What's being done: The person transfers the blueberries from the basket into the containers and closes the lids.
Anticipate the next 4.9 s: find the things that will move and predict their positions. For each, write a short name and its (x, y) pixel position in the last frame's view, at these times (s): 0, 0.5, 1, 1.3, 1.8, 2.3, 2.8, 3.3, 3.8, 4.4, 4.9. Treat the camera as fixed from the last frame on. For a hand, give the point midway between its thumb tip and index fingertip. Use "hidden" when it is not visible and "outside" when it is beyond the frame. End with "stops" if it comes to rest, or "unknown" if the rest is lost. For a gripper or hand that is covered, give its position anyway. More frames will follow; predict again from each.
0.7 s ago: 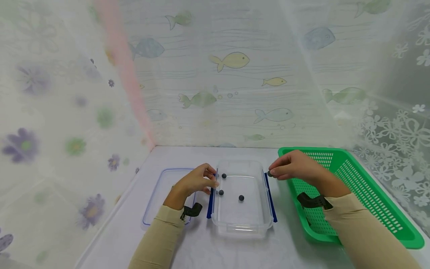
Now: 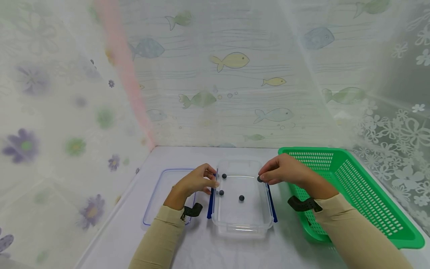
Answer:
dark blueberry: (260, 179) (259, 180) (257, 206) stops
pale gray-blue blueberry: (330, 218) (330, 218) (330, 218) (330, 218) (330, 218) (330, 218) (330, 218) (330, 218) (330, 218) (329, 216) (327, 208)
right hand: (258, 177) (257, 178) (258, 178) (260, 177) (269, 178) (285, 180) (308, 187) (322, 200) (329, 215) (328, 213) (325, 206)

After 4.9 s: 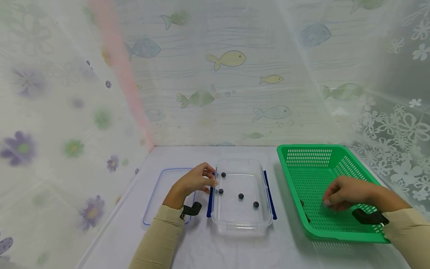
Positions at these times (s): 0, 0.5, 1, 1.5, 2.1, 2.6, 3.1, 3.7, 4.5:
pale gray-blue blueberry: (325, 205) (321, 197) (308, 184) (281, 180) (262, 184) (258, 183) (223, 227) stops
right hand: (324, 203) (319, 194) (306, 183) (281, 180) (262, 183) (260, 183) (262, 182) (267, 183) (286, 185)

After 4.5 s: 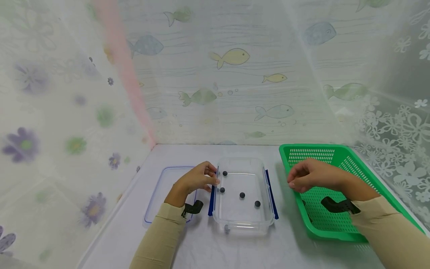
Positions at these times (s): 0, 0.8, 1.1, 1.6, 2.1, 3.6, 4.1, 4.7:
dark blueberry: (304, 203) (304, 203) (304, 203) (304, 204) (305, 204) (304, 199) (301, 186) (286, 177)
right hand: (288, 185) (301, 192) (303, 197) (304, 202) (304, 205) (302, 200) (299, 185) (284, 177)

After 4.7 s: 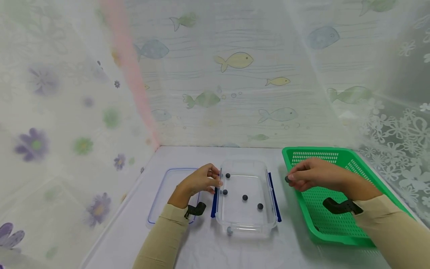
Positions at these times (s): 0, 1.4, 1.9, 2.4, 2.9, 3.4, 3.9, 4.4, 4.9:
dark blueberry: (288, 179) (225, 208) stops
dark blueberry: hidden hidden hidden hidden hidden hidden hidden (316, 224) (315, 215)
right hand: (287, 180) (261, 187) (271, 184) (293, 184) (307, 190) (309, 202) (307, 206) (309, 214) (310, 210)

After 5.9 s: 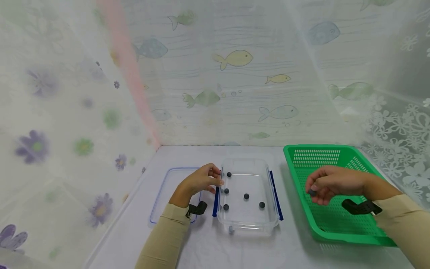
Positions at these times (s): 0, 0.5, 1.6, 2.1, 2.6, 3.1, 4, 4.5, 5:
dark blueberry: (312, 193) (297, 187) (225, 213) stops
right hand: (309, 191) (292, 186) (265, 180) (267, 180) (276, 180) (291, 184) (313, 196) (314, 212) (315, 220)

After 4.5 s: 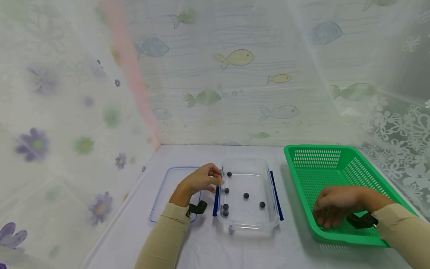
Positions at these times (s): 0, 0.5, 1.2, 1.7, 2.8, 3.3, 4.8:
dark blueberry: hidden hidden (315, 214) (313, 207) (308, 182) (291, 180) (238, 231)
right hand: (314, 213) (315, 220) (316, 219) (309, 205) (306, 182) (288, 180) (273, 178)

